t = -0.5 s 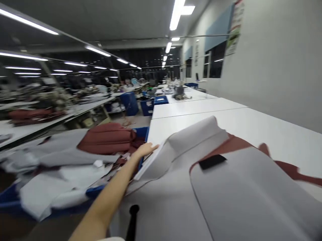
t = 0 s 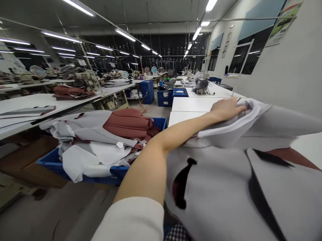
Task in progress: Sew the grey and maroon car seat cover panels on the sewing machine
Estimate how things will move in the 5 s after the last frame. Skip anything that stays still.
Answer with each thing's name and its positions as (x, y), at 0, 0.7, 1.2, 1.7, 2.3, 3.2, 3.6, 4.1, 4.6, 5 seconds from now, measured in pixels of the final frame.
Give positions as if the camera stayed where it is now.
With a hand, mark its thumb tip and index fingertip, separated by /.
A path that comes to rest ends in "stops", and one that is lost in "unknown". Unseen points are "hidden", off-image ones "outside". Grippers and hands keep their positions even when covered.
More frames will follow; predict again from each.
grey panel with black velcro strips: (289, 191) outside outside outside outside outside outside outside outside outside
grey and maroon car seat cover: (226, 164) (260, 161) outside outside outside outside outside outside outside outside
left hand: (236, 110)/(221, 116) outside outside outside outside outside outside outside outside outside

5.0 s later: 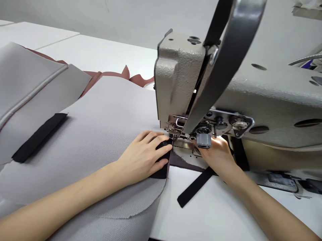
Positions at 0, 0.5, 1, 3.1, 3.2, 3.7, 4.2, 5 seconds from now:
grey panel with black velcro strips: (98, 141) (99, 138) (96, 142) (115, 139) (102, 128) (111, 121) (101, 123) (111, 128)
grey and maroon car seat cover: (38, 100) (40, 102) (6, 123) hidden hidden outside (45, 166) (74, 165)
left hand: (166, 157)/(171, 148) (167, 153)/(171, 145) (159, 156)/(169, 150) (84, 166)/(103, 126) (123, 178)/(152, 163) (144, 150)/(159, 146) (147, 159)/(165, 151) (158, 160)/(163, 159)
right hand: (198, 139)/(202, 149) (201, 138)/(200, 146) (184, 155)/(170, 149) (154, 213)/(137, 197) (163, 194)/(152, 179) (134, 200)/(130, 184) (155, 199)/(145, 196) (168, 187)/(158, 180)

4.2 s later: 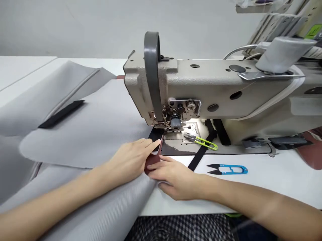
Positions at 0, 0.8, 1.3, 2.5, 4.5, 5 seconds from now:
grey panel with black velcro strips: (96, 131) (106, 133) (110, 129) (110, 121) (153, 130) (153, 130)
grey and maroon car seat cover: (60, 167) (82, 164) (85, 165) (77, 162) (78, 166) (87, 159)
left hand: (143, 153)/(158, 145) (153, 154)/(159, 152) (156, 143)/(160, 144) (153, 150)/(154, 155) unknown
right hand: (156, 183)/(147, 183) (163, 171)/(156, 169) (163, 159)/(158, 161) (169, 146)/(160, 145) (170, 175)/(174, 172) (164, 183)/(154, 170)

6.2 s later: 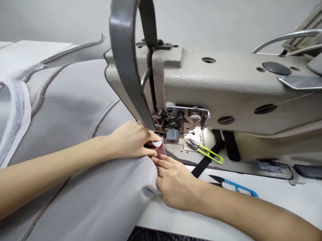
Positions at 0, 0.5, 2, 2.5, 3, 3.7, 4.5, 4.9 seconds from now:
grey panel with black velcro strips: (157, 142) (158, 141) (140, 124) hidden hidden (139, 130) (134, 125) (144, 136)
grey and maroon car seat cover: (75, 147) (71, 144) (59, 156) hidden (73, 141) (64, 132) (72, 124) (69, 123)
right hand: (154, 189)/(151, 180) (155, 180)/(152, 173) (154, 175)/(151, 163) unknown

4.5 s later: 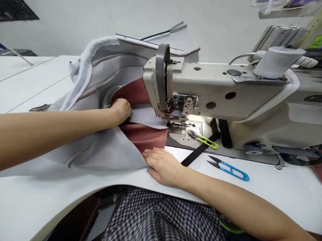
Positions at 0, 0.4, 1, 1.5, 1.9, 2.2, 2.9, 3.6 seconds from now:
grey panel with black velcro strips: (146, 117) (155, 122) (158, 124) stops
left hand: (128, 113)/(127, 119) (147, 124)/(142, 130) (150, 135)/(160, 134) (150, 139)/(156, 139) (154, 134)/(157, 138) (155, 133)/(157, 137) (161, 135)/(161, 139) (159, 136)/(159, 141)
right hand: (148, 170)/(142, 161) (151, 154)/(146, 149) (155, 156)/(149, 146) (157, 157)/(152, 146) (157, 154)/(153, 144) (158, 152)/(153, 143) (155, 153)/(153, 150) (145, 156)/(147, 149)

